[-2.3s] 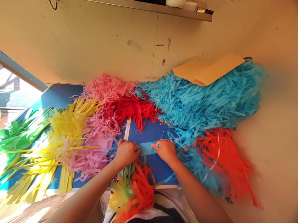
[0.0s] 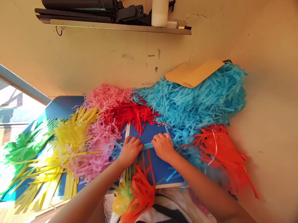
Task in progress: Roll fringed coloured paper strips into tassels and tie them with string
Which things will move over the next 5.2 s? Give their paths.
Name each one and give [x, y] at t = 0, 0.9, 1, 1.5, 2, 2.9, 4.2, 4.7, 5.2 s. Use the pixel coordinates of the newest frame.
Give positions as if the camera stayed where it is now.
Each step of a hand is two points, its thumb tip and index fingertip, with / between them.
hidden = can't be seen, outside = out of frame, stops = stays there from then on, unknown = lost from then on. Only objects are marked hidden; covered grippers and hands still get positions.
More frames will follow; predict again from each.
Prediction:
blue fringed paper strip: [148, 146] [147, 142] [147, 143] [148, 143] [148, 141] [149, 144] [148, 143] [166, 177] [164, 187]
left hand: [140, 147]/[142, 147] [142, 143]/[142, 146] [141, 143]/[141, 145] [141, 140]/[139, 142] [143, 143]/[145, 143] [142, 144]/[143, 145] [147, 145]/[147, 145] [151, 160]/[155, 162] [154, 157]/[157, 160]
right hand: [155, 144]/[154, 144] [151, 145]/[152, 143] [154, 143]/[154, 144] [156, 140]/[157, 142] [151, 142]/[152, 143] [155, 141]/[156, 142] [149, 142]/[150, 145] [154, 160]/[154, 163] [158, 161]/[160, 163]

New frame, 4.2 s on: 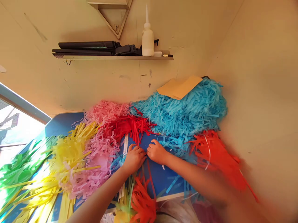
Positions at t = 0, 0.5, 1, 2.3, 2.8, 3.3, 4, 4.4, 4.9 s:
blue fringed paper strip: [146, 154] [163, 182] [161, 193] [143, 192] [147, 194] [150, 193] [152, 193] [153, 193] [156, 190]
left hand: [146, 156]/[146, 156] [148, 168]/[152, 168] [151, 165]/[154, 168] [144, 160]/[143, 167] [150, 166]/[152, 168] [151, 170]/[154, 172] [151, 173]/[154, 176] [154, 171]/[155, 171] [155, 170]/[157, 171]
right hand: [147, 152]/[148, 156] [151, 166]/[151, 171] [155, 168]/[157, 171] [165, 143]/[160, 144] [154, 165]/[155, 162] [157, 167]/[156, 167] [157, 171]/[156, 168] [159, 168]/[158, 171] [160, 168]/[159, 171]

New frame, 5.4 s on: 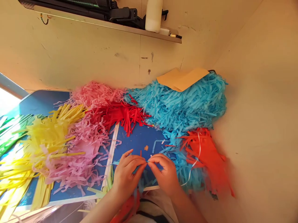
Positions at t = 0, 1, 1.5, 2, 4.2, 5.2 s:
blue fringed paper strip: [142, 181] [135, 174] [137, 178] [146, 195] [127, 196] [127, 196]
red fringed paper strip: hidden hidden hidden hidden [114, 115] [100, 100]
white string: [199, 155] [195, 160] [200, 157] [163, 162] hidden [198, 160]
left hand: [143, 162]/[146, 164] [141, 162]/[136, 163] [146, 165]/[142, 163] [161, 173]/[158, 183] [119, 123]/[121, 124] [87, 86]/[87, 89]
right hand: [151, 161]/[149, 164] [202, 139]/[202, 144] [217, 140]/[213, 139] [165, 150]/[162, 156] unknown

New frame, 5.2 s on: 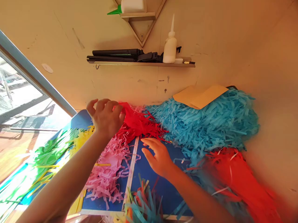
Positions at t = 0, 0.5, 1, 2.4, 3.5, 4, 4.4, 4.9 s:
red fringed paper strip: [129, 119] [126, 141] [156, 152] [158, 161] [156, 165] [156, 164] [157, 162] [156, 160]
left hand: [122, 109]/[121, 111] [121, 148]/[119, 155] [140, 164]/[142, 166] [144, 166]/[152, 159] [149, 161]/[148, 163] [149, 160]/[148, 159] [152, 171]/[155, 167] [148, 163]/[151, 163]

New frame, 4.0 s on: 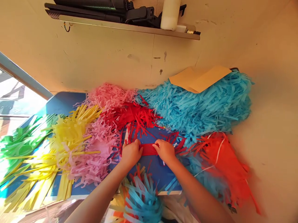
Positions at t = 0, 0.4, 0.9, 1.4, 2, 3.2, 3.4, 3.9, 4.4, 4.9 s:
left hand: [141, 147]/[140, 145] [145, 157]/[148, 152] [140, 149]/[143, 149] [141, 147]/[140, 149] [140, 150]/[142, 152] [143, 151]/[146, 149] [145, 149]/[146, 148] [141, 148]/[145, 149] [141, 145]/[139, 148] [143, 148]/[147, 150]
right hand: [155, 144]/[157, 145] [157, 155]/[154, 152] [156, 149]/[154, 148] [156, 146]/[158, 148] [158, 151]/[157, 152] [153, 151]/[152, 149] [151, 148]/[152, 149] [155, 148]/[156, 150] [159, 145]/[160, 147] [153, 149]/[153, 148]

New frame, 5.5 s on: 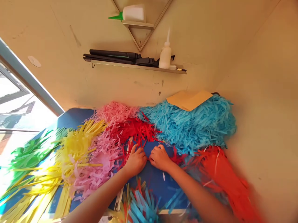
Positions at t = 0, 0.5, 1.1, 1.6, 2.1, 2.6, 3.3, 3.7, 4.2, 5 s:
red fringed paper strip: [148, 159] [149, 161] [151, 160] [151, 160] [164, 184] [153, 192] [139, 194] [144, 197] [145, 199] [149, 191]
left hand: [147, 159]/[146, 161] [143, 160]/[144, 163] [145, 159]/[147, 160] [149, 159]/[150, 161] [151, 165]/[156, 166] [147, 171]/[150, 171] [145, 162]/[144, 166] [154, 169]/[156, 173] [155, 177]/[156, 171] [157, 175]/[159, 176]
right hand: [150, 158]/[151, 159] [157, 161]/[157, 164] [158, 159]/[157, 159] [153, 160]/[153, 163] [155, 166]/[156, 170] [151, 164]/[151, 167] [162, 150]/[159, 148] [159, 171]/[160, 169] [159, 175]/[159, 172] [164, 173]/[163, 169]

